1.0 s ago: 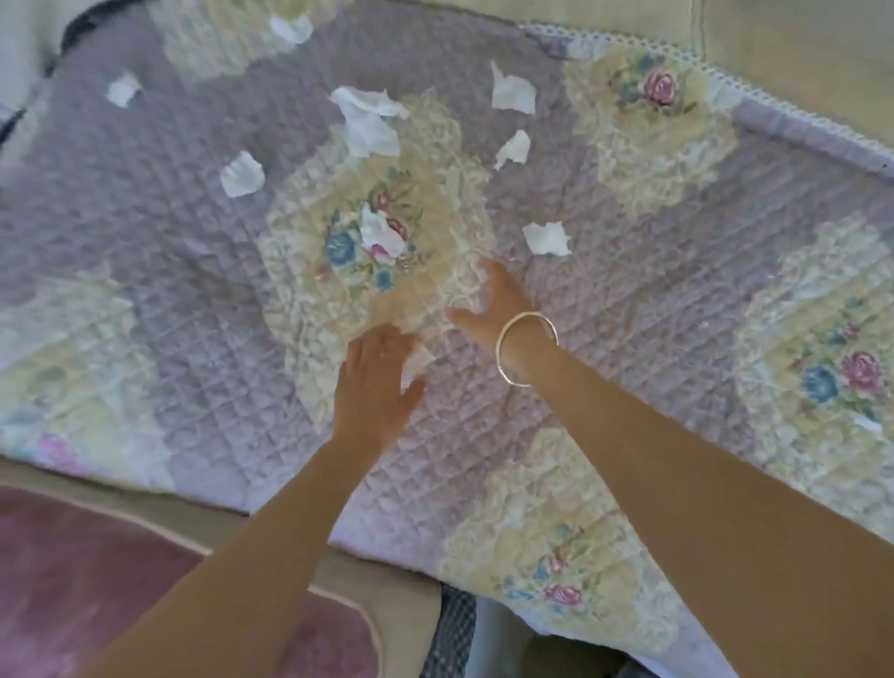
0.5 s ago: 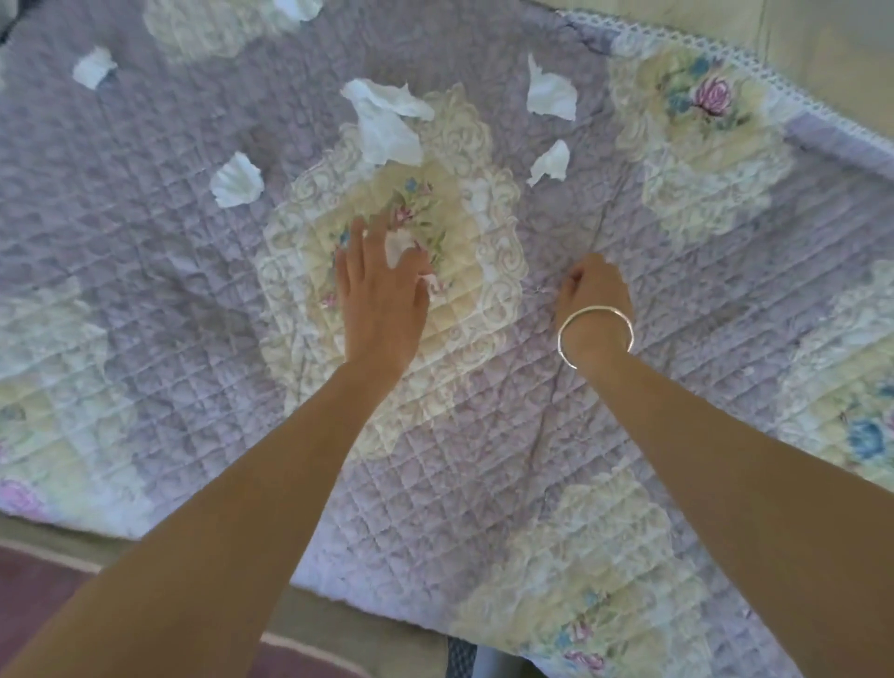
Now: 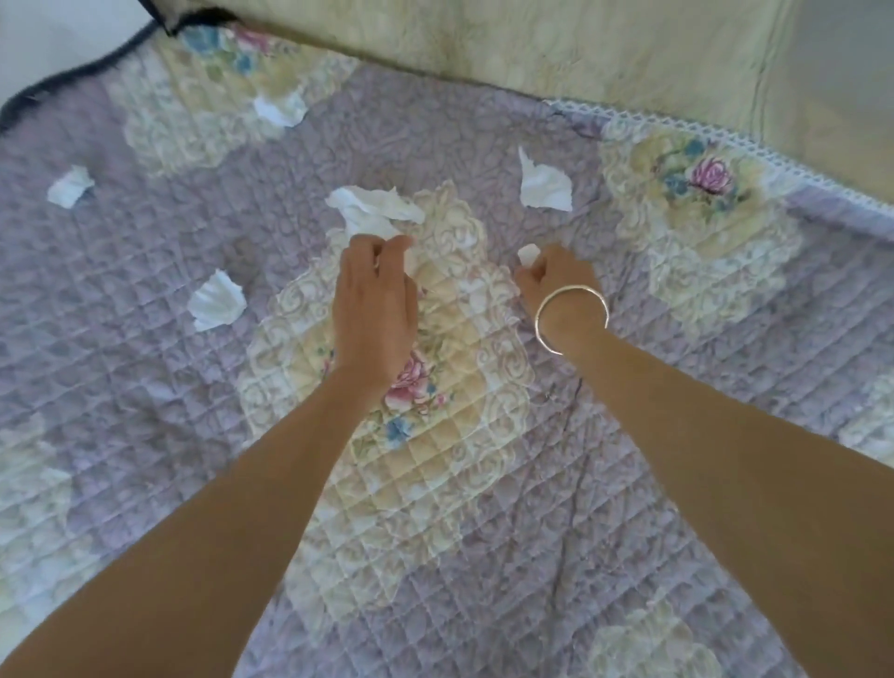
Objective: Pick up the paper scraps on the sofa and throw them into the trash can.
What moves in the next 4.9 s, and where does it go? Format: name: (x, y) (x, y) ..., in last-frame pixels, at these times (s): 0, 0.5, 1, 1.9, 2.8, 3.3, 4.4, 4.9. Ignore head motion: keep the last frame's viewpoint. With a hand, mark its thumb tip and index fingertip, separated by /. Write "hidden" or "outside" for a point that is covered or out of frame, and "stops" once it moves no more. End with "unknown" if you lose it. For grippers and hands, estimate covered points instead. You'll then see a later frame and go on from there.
large white paper scrap: (372, 212) (408, 238) (326, 243) (180, 251) (100, 232) (403, 160) outside outside
white paper scrap: (543, 185) (536, 178) (283, 228) hidden hidden hidden hidden hidden
white paper scrap: (217, 302) (217, 302) (183, 297) hidden hidden hidden hidden hidden
white paper scrap: (279, 109) (279, 109) (279, 109) (259, 177) (282, 224) (576, 207) outside outside
left hand: (387, 274)/(397, 242) (387, 238)/(396, 225) (236, 295)/(203, 292) (186, 262)/(176, 265) (100, 210)/(111, 241) (423, 150)/(405, 192) outside outside
right hand: (521, 256)/(528, 269) (534, 195)/(549, 185) (279, 237)/(301, 237) (248, 178)/(250, 165) (254, 223)/(260, 226) (530, 193)/(525, 213) outside outside

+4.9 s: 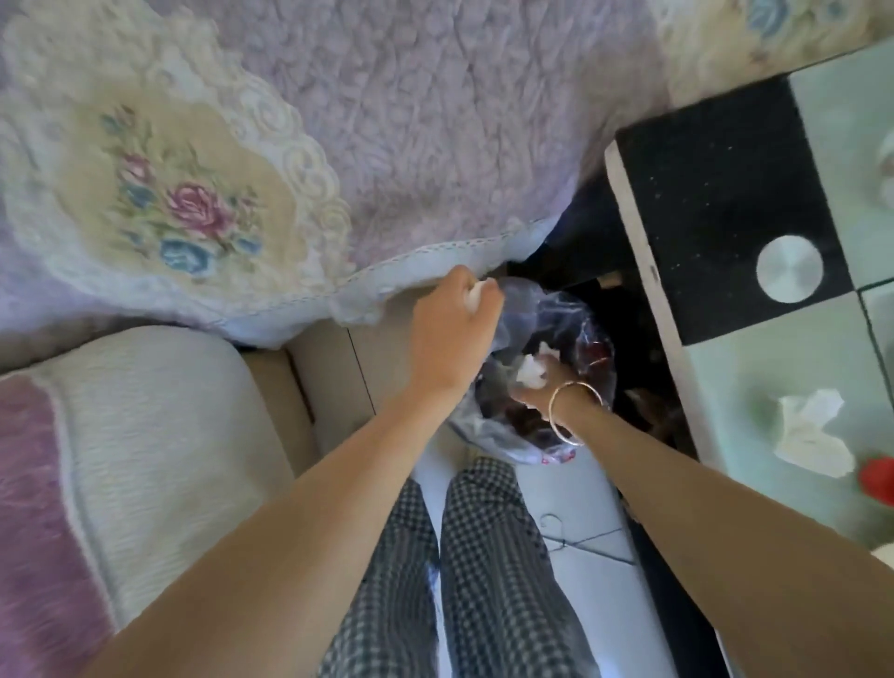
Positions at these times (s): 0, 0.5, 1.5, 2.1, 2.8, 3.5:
large white paper scrap: (475, 294) (520, 328) hidden hidden hidden hidden
left hand: (483, 280)/(475, 309) (537, 319)/(522, 330) outside outside outside outside
right hand: (506, 391)/(527, 360) (540, 410)/(554, 380) outside outside outside unknown

